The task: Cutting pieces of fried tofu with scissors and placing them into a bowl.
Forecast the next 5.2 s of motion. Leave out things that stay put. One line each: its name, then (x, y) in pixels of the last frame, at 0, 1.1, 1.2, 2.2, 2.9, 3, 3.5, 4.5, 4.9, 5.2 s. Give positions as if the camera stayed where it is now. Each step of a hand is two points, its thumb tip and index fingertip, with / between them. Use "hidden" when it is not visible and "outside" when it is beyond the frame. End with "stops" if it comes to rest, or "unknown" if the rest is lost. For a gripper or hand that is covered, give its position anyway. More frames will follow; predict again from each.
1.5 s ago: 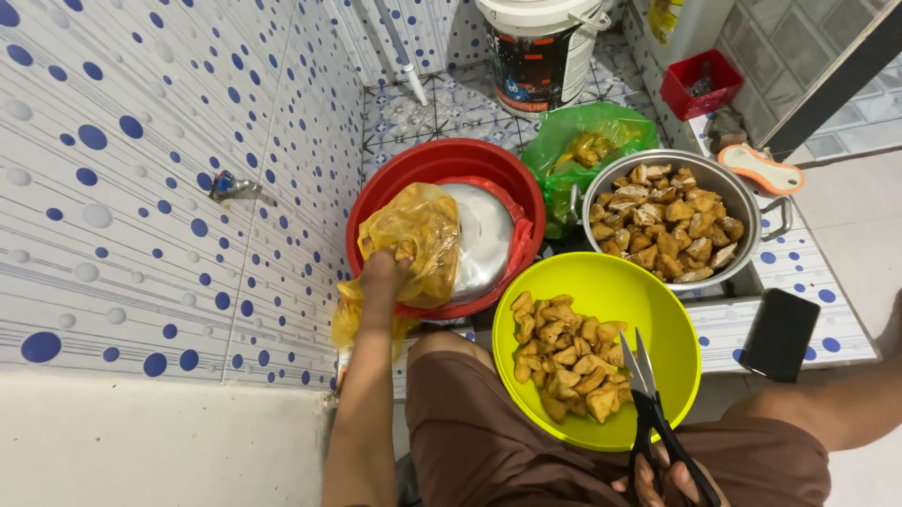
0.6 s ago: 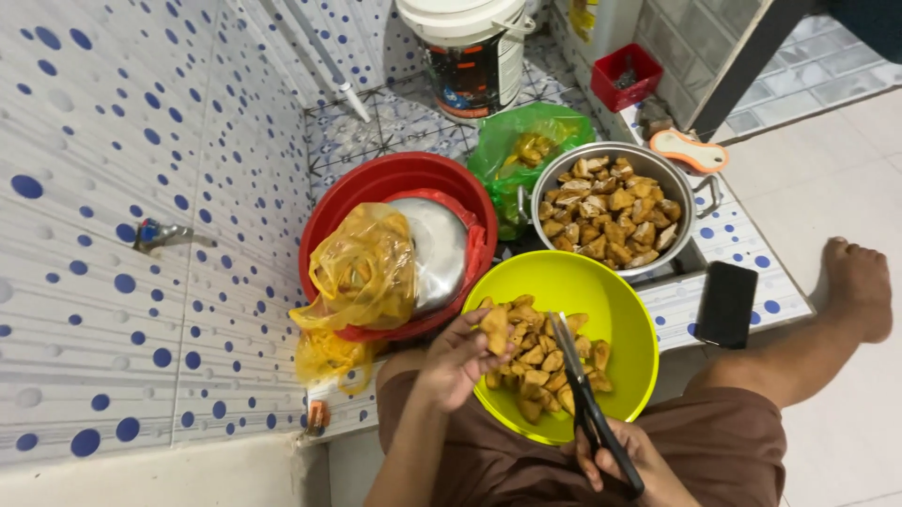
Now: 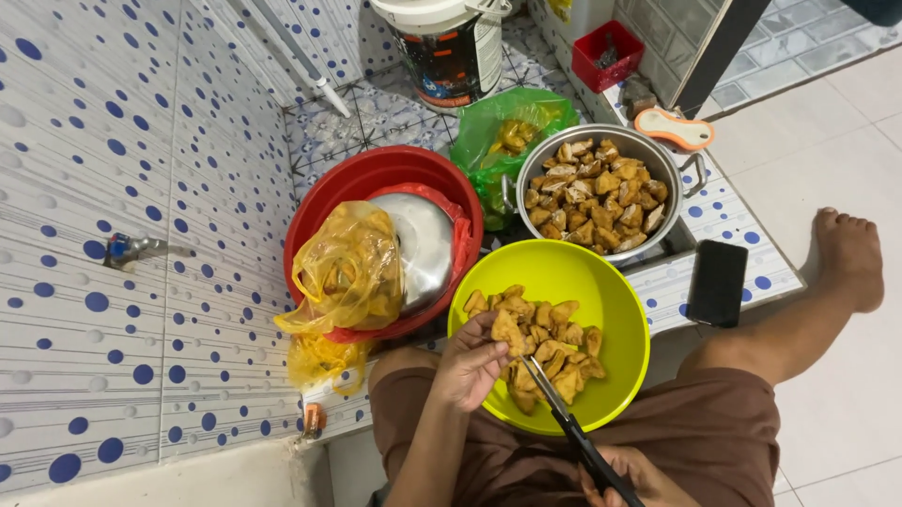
black-handled scissors: (574, 430) (571, 420) (571, 420) (577, 416) (590, 403) (595, 400) (596, 401) (588, 401) (575, 423) (572, 426)
fried tofu piece: (507, 332) (519, 335) (518, 335) (530, 349) (514, 331) hidden hidden hidden hidden hidden
fried tofu piece: hidden hidden hidden hidden hidden hidden hidden (340, 281) (494, 328) (504, 336)
left hand: (501, 347)/(499, 316) (514, 355)/(513, 320) (513, 355)/(512, 320) (524, 369)/(524, 342) (507, 355)/(506, 324) (495, 350)/(489, 314) (342, 281)/(344, 277) (357, 287)/(346, 276) (478, 323)/(488, 305) (494, 319)/(499, 310)
right hand: (601, 497)/(591, 490) (587, 475)/(598, 481) (585, 475)/(597, 479) (604, 460)/(594, 475) (619, 443)/(589, 460) (624, 442)/(593, 457) (629, 443)/(600, 456) (619, 448)/(592, 458) (610, 485)/(590, 480) (608, 490)/(589, 488)

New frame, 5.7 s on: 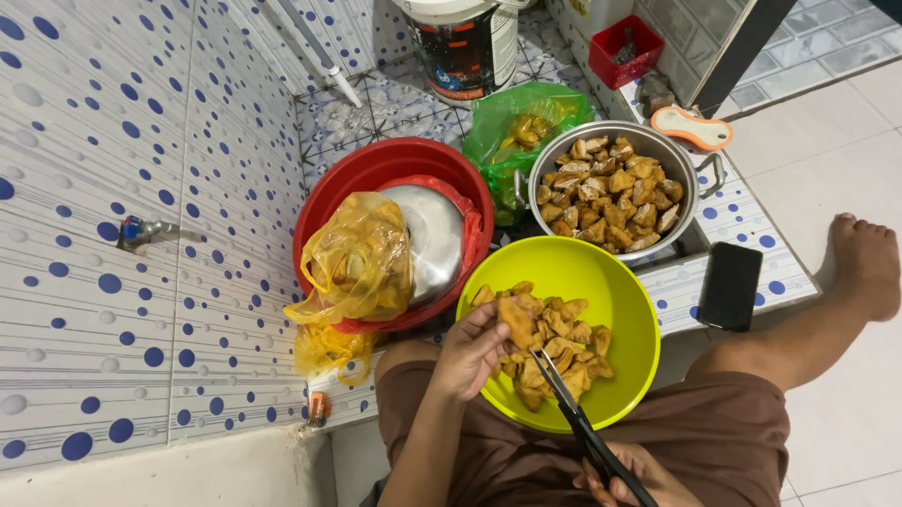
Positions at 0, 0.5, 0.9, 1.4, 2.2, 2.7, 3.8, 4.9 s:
fried tofu piece: (516, 323) (513, 323) (524, 333) (524, 333) (544, 352) (533, 351) hidden hidden
left hand: (505, 331)/(513, 303) (504, 329)/(509, 310) (517, 343)/(521, 321) (518, 343)/(523, 322) (540, 365)/(548, 353) (528, 360)/(536, 348) (363, 287)/(365, 275) (374, 295)/(388, 290)
right hand: (615, 484)/(596, 483) (612, 484)/(597, 484) (609, 475)/(599, 480) (593, 471)/(602, 475) (603, 463)/(599, 473) (604, 461)/(595, 474) (620, 461)/(592, 464) (605, 472)/(580, 467)

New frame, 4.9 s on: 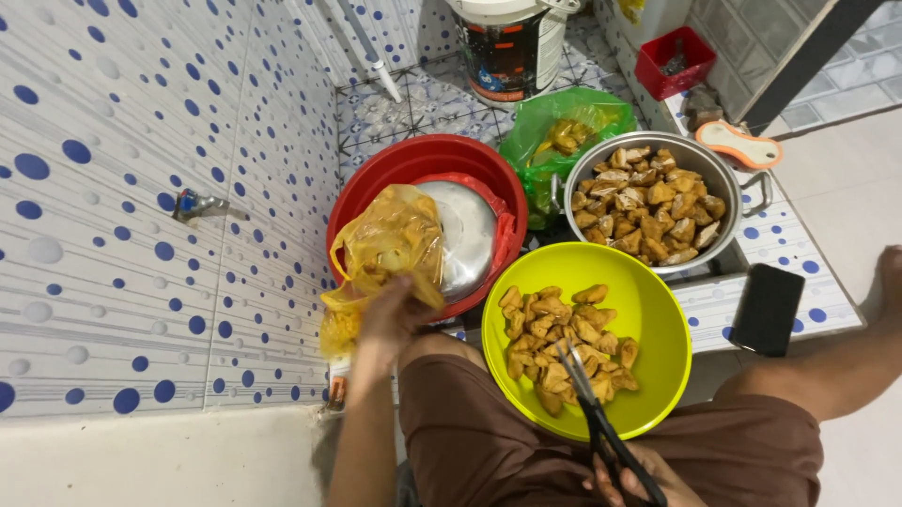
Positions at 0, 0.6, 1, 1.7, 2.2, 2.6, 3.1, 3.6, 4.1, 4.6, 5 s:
black-handled scissors: (593, 413) (594, 432) (595, 423) (593, 420) (599, 418) (597, 415) (604, 414) (600, 414) (613, 405) stops
fried tofu piece: (426, 290) (537, 324) (545, 325) (548, 323) (552, 332) (557, 337) (562, 351) (554, 342) hidden hidden hidden
left hand: (406, 279)/(418, 275) (529, 329)/(528, 305) (542, 332)/(540, 307) (543, 334)/(540, 310) (548, 342)/(546, 317) (553, 351)/(549, 325) (559, 362)/(559, 336) (545, 348)/(546, 322) (501, 336)/(504, 312) (389, 273)/(389, 264) (409, 253)/(402, 244)
right hand: (627, 477)/(599, 470) (623, 491)/(600, 488) (625, 480)/(610, 484) (606, 467)/(610, 479) (626, 471)/(610, 481) (612, 463)/(617, 475) (629, 456)/(617, 474) (627, 460)/(604, 472) (639, 450)/(607, 463) stops

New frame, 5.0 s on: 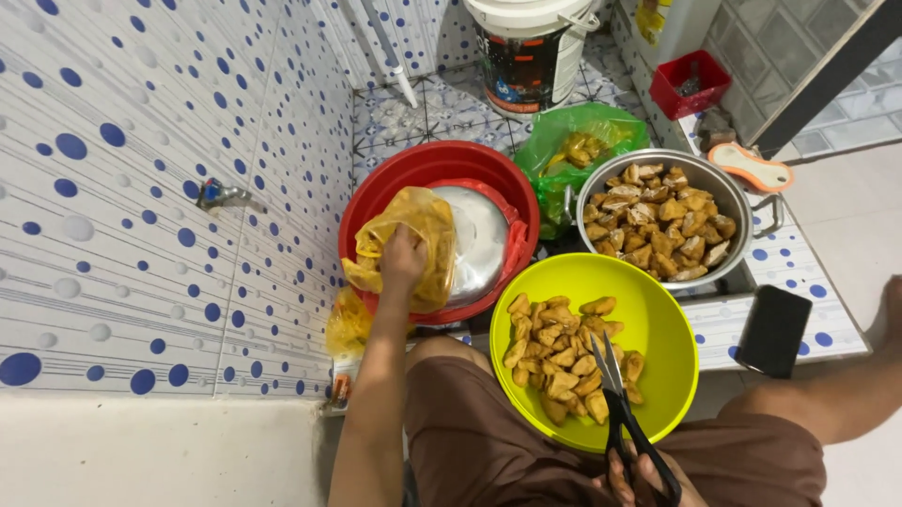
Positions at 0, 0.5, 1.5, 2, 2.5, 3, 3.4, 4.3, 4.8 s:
black-handled scissors: (620, 410) (624, 412) (591, 429) (591, 426) (602, 427) (594, 424) (597, 422) (632, 406) (628, 408)
fried tofu piece: hidden hidden (550, 326) (553, 329) (562, 343) (559, 342) (559, 356) hidden hidden
left hand: (419, 248)/(412, 239) (385, 249)/(387, 242) (543, 333)/(546, 311) (547, 338)/(550, 318) (555, 351)/(559, 334) (553, 352)/(555, 336) (554, 365)/(561, 343) (534, 348)/(532, 325) (410, 251)/(413, 239)
right hand: (649, 460)/(614, 467) (652, 465)/(625, 463) (619, 493)/(602, 490) (602, 480)/(606, 485) (621, 479)/(607, 486) (603, 471)/(607, 482) (616, 476)/(607, 483) (661, 455)/(622, 462) (662, 461)/(630, 458)

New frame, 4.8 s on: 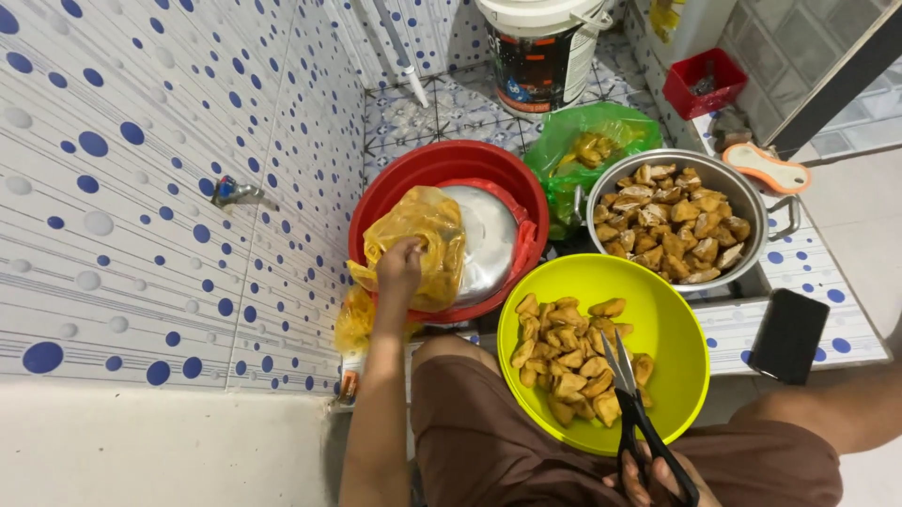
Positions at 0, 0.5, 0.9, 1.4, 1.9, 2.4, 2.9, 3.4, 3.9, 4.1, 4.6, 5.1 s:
black-handled scissors: (633, 410) (636, 412) (636, 413) (636, 410) (614, 415) (609, 426) (606, 427) (607, 427) (601, 424) (602, 423) (607, 420) (614, 414)
fried tofu piece: hidden hidden hidden hidden (493, 294) (563, 326) (560, 324) (569, 326) (567, 329) (564, 330) (574, 338) (579, 347)
left hand: (416, 251)/(419, 239) (444, 256)/(443, 253) (443, 254)/(442, 253) (388, 255)/(386, 245) (492, 303)/(501, 292) (547, 332)/(555, 312) (548, 326)/(555, 306) (557, 332)/(562, 311) (557, 335)/(563, 313) (554, 335)/(560, 315) (562, 346)/(564, 324) (568, 355)/(572, 336)
right hand: (667, 464)/(635, 461) (664, 457)/(634, 472) (664, 463)/(634, 477) (667, 463)/(634, 476) (640, 473)/(616, 475) (633, 490)/(614, 488) (629, 492)/(619, 491) (634, 482)/(619, 491) (619, 474)/(620, 489) (621, 476)/(619, 488) (632, 466)/(621, 485) (643, 460)/(620, 480)

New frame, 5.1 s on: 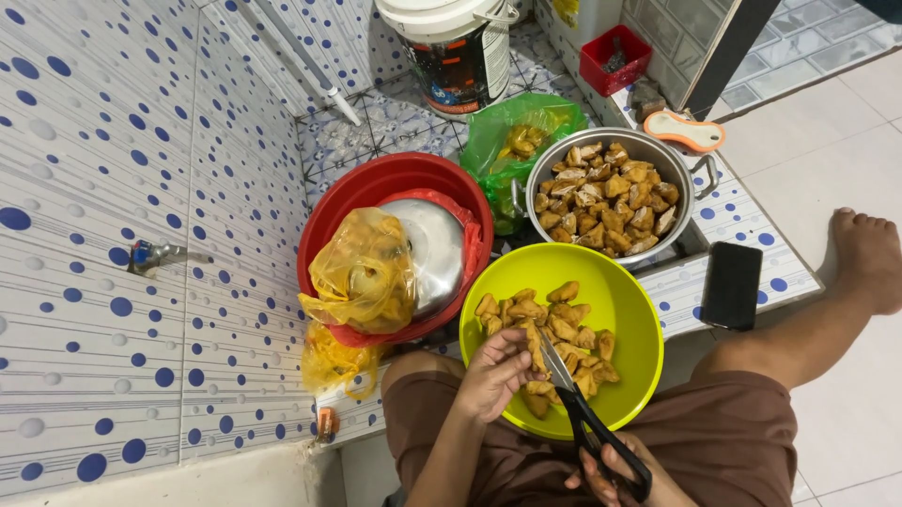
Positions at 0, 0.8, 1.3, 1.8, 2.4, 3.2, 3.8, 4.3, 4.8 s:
black-handled scissors: (578, 406) (581, 395) (593, 389) (599, 388) (597, 394) (604, 394) (594, 406) (573, 432) (570, 424)
fried tofu piece: hidden hidden hidden hidden hidden hidden (360, 305) (500, 336) (508, 339)
left hand: (525, 357)/(525, 337) (511, 350)/(520, 329) (404, 309)/(404, 295) (379, 305)/(380, 296) (378, 320)/(383, 312) (349, 305)/(355, 292) (356, 318)/(348, 308) (491, 345)/(493, 331) (506, 352)/(504, 332)
right hand: (609, 447)/(594, 470) (627, 422)/(596, 459) (636, 415)/(601, 451) (646, 421)/(609, 456) (641, 422)/(607, 457) (647, 423)/(611, 457) (639, 459)/(603, 476) (610, 493)/(592, 493) (607, 482)/(592, 488)

